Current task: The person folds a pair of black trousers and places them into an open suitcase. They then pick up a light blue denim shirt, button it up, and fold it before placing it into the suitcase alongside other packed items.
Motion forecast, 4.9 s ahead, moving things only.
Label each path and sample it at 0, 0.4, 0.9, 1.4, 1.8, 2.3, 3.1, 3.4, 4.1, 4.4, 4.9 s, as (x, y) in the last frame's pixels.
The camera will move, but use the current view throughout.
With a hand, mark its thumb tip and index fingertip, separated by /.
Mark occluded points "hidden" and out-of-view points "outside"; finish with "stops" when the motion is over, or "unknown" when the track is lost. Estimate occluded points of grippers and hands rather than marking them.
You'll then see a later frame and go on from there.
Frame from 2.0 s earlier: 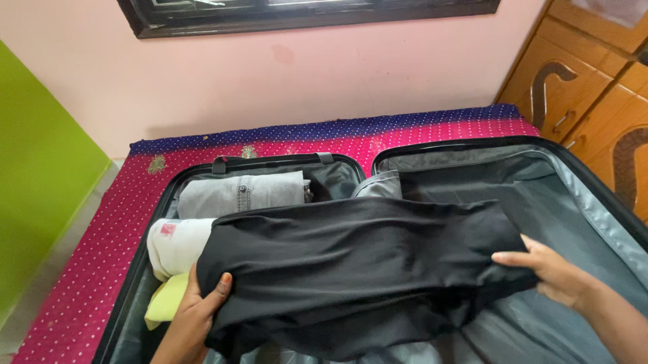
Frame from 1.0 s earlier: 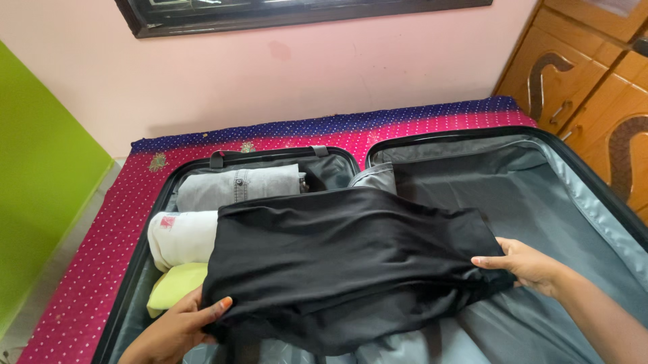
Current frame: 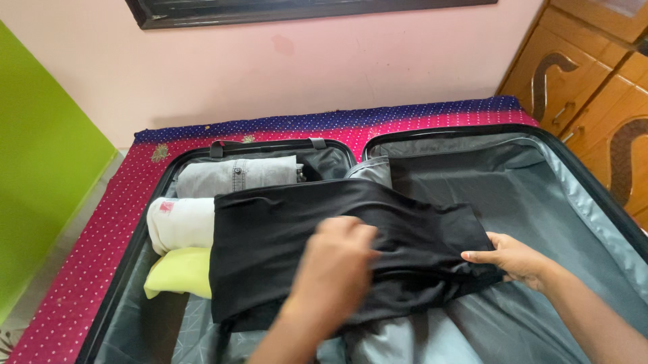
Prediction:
black trousers: (359, 253) (344, 257) (340, 255) (336, 250) (341, 253) (339, 249) (337, 242) (337, 243) (351, 252) stops
left hand: (375, 253)/(369, 239) (468, 281)/(459, 239) (463, 253)/(434, 216) (470, 234)/(444, 216) (452, 242)/(434, 205) (441, 239)/(420, 187) (426, 206)/(409, 162) (444, 217)/(407, 153) (361, 238)/(324, 208) (350, 235)/(319, 198) (332, 241)/(306, 199)
right hand: (464, 255)/(465, 248) (465, 255)/(468, 251) (459, 245)/(475, 218) (447, 272)/(450, 220) (469, 228)/(459, 207) (492, 217)/(476, 194) (440, 303)/(438, 288) (410, 289)/(413, 262) (397, 295)/(403, 263) (397, 294)/(396, 268) (396, 306)/(390, 293)

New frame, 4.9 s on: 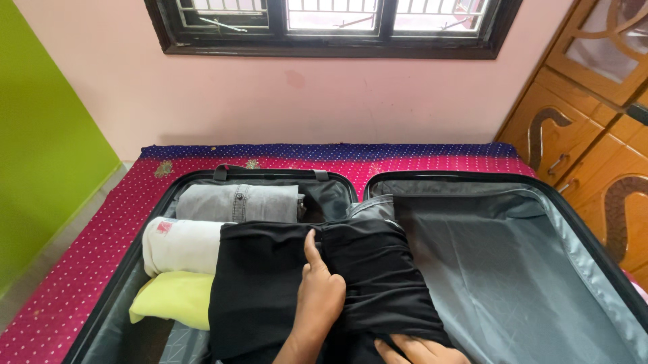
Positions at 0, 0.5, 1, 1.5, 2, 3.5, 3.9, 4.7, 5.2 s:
black trousers: (347, 291) (344, 293) (332, 293) (336, 291) (347, 292) (308, 271) (296, 260) (349, 266) (368, 261)
left hand: (330, 279)/(306, 233) (346, 268)/(315, 231) (330, 246)/(311, 235) (325, 247)/(312, 233) (341, 245)/(322, 223) (303, 246)/(325, 243) (280, 229)/(302, 214) (306, 245)/(331, 231) (277, 231)/(321, 224)
right hand: (389, 354)/(385, 339) (396, 334)/(392, 292) (398, 260)/(409, 226) (386, 244)/(405, 226) (403, 235)/(410, 230) (334, 242)/(322, 221) (346, 230)/(346, 211) (379, 241)/(368, 232) (412, 236)/(394, 224)

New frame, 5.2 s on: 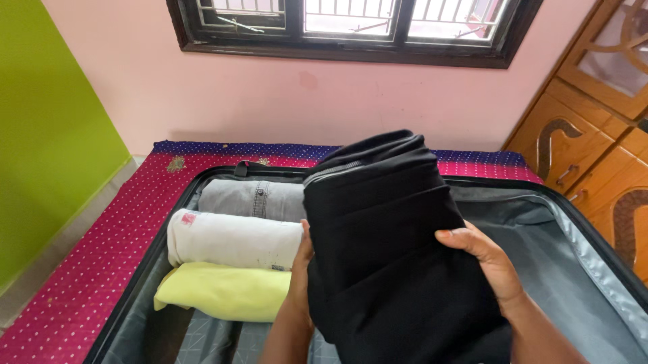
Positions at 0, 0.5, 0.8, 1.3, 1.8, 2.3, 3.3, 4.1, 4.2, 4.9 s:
black trousers: (395, 258) (403, 277) (372, 262) (333, 290) (328, 296) (347, 242) (477, 255) (454, 264) (446, 257) (452, 250)
left hand: (306, 226)/(347, 221) (362, 254)/(354, 225) (329, 241)/(330, 222) (308, 256)/(303, 236) (314, 258)/(300, 229) (313, 205)/(296, 178) (456, 240)/(399, 244) (412, 273)/(398, 240) (411, 272)/(396, 238) (414, 231)/(413, 230)
right hand: (442, 235)/(420, 223) (434, 250)/(417, 233) (414, 291)/(408, 252) (372, 333)/(370, 283) (403, 303)/(403, 284) (463, 249)/(446, 240) (501, 275)/(517, 255) (470, 284)/(508, 258) (466, 276)/(500, 248) (465, 263)/(501, 250)

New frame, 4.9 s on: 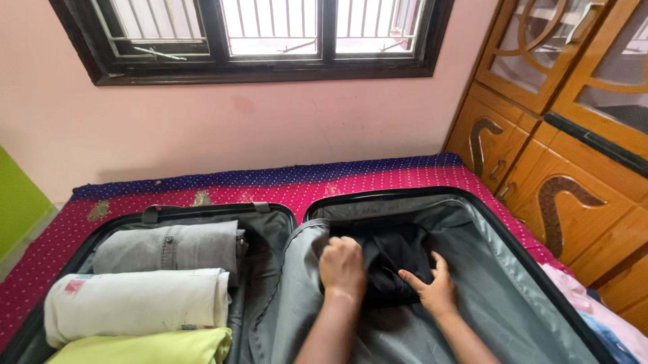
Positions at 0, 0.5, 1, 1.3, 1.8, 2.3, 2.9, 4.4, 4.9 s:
left hand: (345, 250)/(344, 249) (332, 238)/(332, 236) (367, 300)/(356, 240) (378, 280)/(345, 236) (357, 257)/(360, 235) (375, 265)/(338, 233) (380, 310)/(370, 281) (359, 288)/(360, 286) (359, 291)/(360, 287)
right hand: (402, 273)/(436, 253) (404, 271)/(435, 253) (423, 268)/(436, 257) (432, 266)/(450, 254) (391, 235)/(387, 223) (387, 241)/(398, 231) (395, 285)/(401, 252) (406, 232)/(414, 237) (419, 227)/(420, 226)

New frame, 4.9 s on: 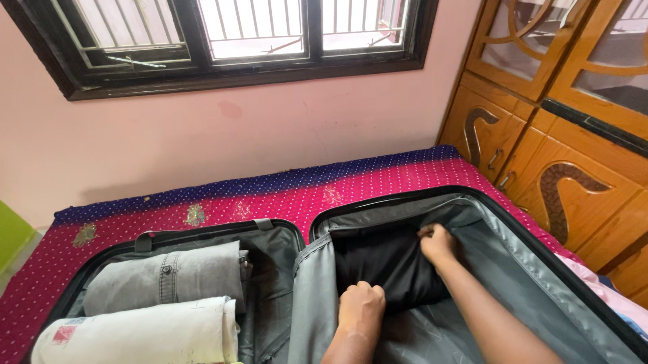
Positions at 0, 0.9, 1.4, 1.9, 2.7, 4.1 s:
left hand: (370, 303)/(371, 298) (369, 300)/(371, 299) (368, 297)/(371, 298) (395, 334)/(389, 330) (390, 341)/(379, 334) outside/(461, 352)
right hand: (425, 229)/(424, 228) (424, 221)/(431, 229) (420, 272)/(429, 250) (427, 324)/(417, 283) (451, 349)/(442, 324) outside/(614, 317)

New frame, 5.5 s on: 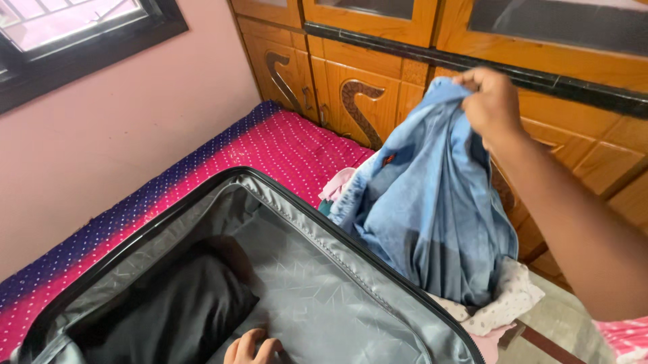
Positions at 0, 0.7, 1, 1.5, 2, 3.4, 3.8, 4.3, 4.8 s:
light blue denim shirt: (430, 202) (423, 201) (418, 238) (415, 238) (423, 226) (176, 78) hidden hidden outside
left hand: (273, 349)/(273, 343) (284, 358)/(278, 337) outside/(279, 338) outside/(279, 341) outside/(283, 336) (224, 318)/(187, 283) outside unknown
right hand: (462, 101)/(452, 84) (444, 126)/(432, 89) (452, 223)/(441, 214) (429, 273)/(434, 239) (405, 242)/(397, 214) unknown

